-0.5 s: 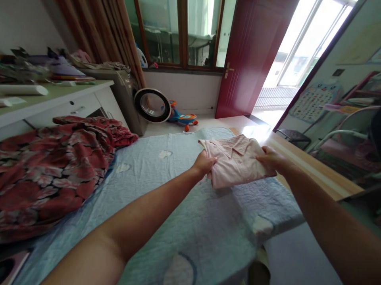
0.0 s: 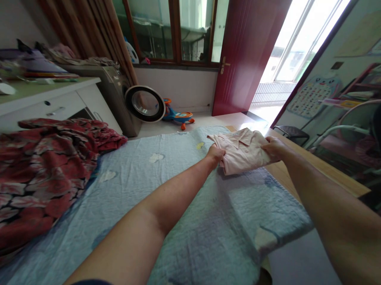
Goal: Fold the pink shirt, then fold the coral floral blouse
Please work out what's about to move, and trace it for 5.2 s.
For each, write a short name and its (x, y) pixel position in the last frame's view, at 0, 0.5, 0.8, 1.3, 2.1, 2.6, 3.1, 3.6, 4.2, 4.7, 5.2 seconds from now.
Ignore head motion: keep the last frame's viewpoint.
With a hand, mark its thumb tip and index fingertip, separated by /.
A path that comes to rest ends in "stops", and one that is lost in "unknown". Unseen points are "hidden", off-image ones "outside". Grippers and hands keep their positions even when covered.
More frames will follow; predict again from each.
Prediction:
coral floral blouse: (45, 174) (45, 174) (45, 174) (45, 174) (45, 174) (45, 174) (45, 174) (35, 181) (38, 178) (76, 174) (115, 180)
left hand: (227, 154)/(227, 145) (226, 160)/(214, 145) (236, 163)/(233, 151) (235, 170)/(230, 158) (151, 210)/(152, 193) (142, 215)/(143, 199) (69, 230)/(61, 219) (18, 263)/outside (27, 242)/outside (98, 230)/(92, 213) (137, 244)/(143, 225)
right hand: (261, 148)/(260, 144) (258, 151)/(261, 147) (237, 151)/(238, 145) (235, 152)/(239, 145) (194, 166)/(197, 151) (166, 192)/(171, 181) (166, 192)/(172, 182) (166, 192)/(172, 182) (166, 192)/(172, 182) (166, 192)/(172, 183) (139, 209)/(138, 208)

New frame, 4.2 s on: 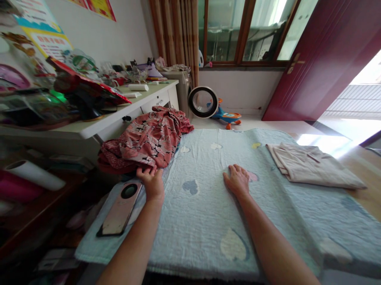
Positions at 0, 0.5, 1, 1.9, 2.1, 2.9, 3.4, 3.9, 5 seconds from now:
coral floral blouse: (150, 140) (165, 143) (184, 154) (192, 159) (192, 158) (200, 159) (197, 157) (197, 157) (195, 162)
left hand: (162, 169)/(145, 165) (186, 179)/(184, 167) (207, 198)/(211, 188) (182, 179)/(184, 172) (189, 181)/(194, 179) (196, 190)/(197, 170) (196, 190)/(203, 180) (196, 188)/(200, 178) (197, 180)/(199, 174)
right hand: (225, 173)/(229, 168) (225, 173)/(229, 168) (213, 176)/(209, 175) (221, 180)/(215, 179) (218, 178)/(215, 179) (229, 170)/(226, 167) (212, 184)/(211, 175) (219, 186)/(211, 187) (216, 184)/(209, 179)

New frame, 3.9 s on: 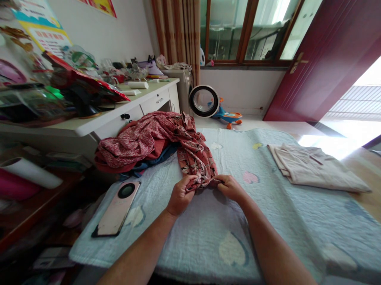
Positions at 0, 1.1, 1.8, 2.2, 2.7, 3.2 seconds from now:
coral floral blouse: (196, 157) (194, 162) (192, 166) (195, 169) (197, 166) (198, 170)
left hand: (195, 188)/(199, 179) (196, 180)/(198, 174) (194, 179)/(196, 171) (183, 171)/(185, 165) (199, 197)/(193, 172) (203, 187)/(205, 177)
right hand: (219, 187)/(211, 188) (216, 184)/(208, 179) (206, 183)/(198, 181) (212, 175)/(205, 175) (205, 194)/(201, 174) (207, 184)/(204, 186)

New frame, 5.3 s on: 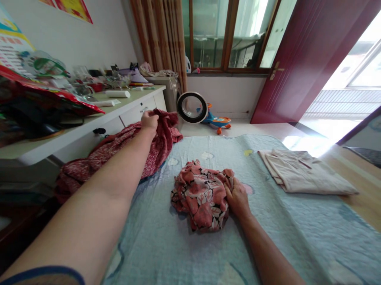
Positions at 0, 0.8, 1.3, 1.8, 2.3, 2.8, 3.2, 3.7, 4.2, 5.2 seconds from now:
coral floral blouse: (202, 196) (205, 196) (207, 203) (209, 218) (210, 221) (209, 223) stops

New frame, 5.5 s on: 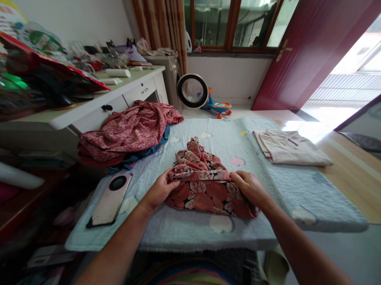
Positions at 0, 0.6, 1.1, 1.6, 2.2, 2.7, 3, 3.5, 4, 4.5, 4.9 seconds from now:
coral floral blouse: (205, 184) (204, 181) (205, 182) (211, 176) (215, 168) (214, 167) (214, 166) (213, 164) (213, 163) (207, 143) (207, 147)
left hand: (184, 181)/(183, 168) (186, 185)/(182, 178) (185, 180)/(187, 173) (195, 151)/(192, 150) (194, 144)/(198, 140) (185, 148)/(182, 148) (186, 154)/(183, 153) (180, 143)/(176, 144) (186, 162)/(183, 163) (177, 131)/(173, 127) (192, 169)/(186, 153)
right hand: (229, 176)/(233, 186) (230, 176)/(229, 177) (228, 179)/(225, 173) (233, 150)/(231, 152) (227, 141)/(226, 142) (232, 152)/(235, 155) (235, 156)/(237, 156) (238, 146)/(241, 147) (240, 166)/(235, 159) (238, 139)/(242, 133) (221, 165)/(220, 155)

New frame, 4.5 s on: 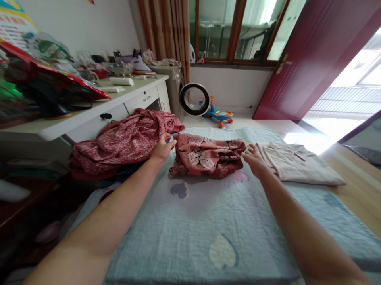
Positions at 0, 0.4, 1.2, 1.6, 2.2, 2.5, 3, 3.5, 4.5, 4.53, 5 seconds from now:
coral floral blouse: (208, 155) (208, 161) (202, 170) (203, 168) (203, 166) (202, 167) (202, 166) (207, 180) (209, 184) stops
left hand: (177, 142)/(173, 138) (192, 185)/(185, 166) (179, 171)/(173, 164) (189, 220)/(197, 200) (162, 176)/(161, 170) (177, 200)/(172, 176) (174, 183)/(176, 181) (172, 195)/(176, 196) (178, 172)/(176, 168) (180, 171)/(178, 167) (179, 145)/(181, 142)
right hand: (241, 152)/(245, 146) (223, 180)/(222, 169) (248, 174)/(243, 165) (214, 188)/(206, 179) (226, 181)/(222, 176) (241, 178)/(238, 178) (241, 166)/(236, 165) (244, 171)/(238, 168) (235, 197)/(229, 189) (232, 200)/(225, 190) (245, 197)/(236, 198)

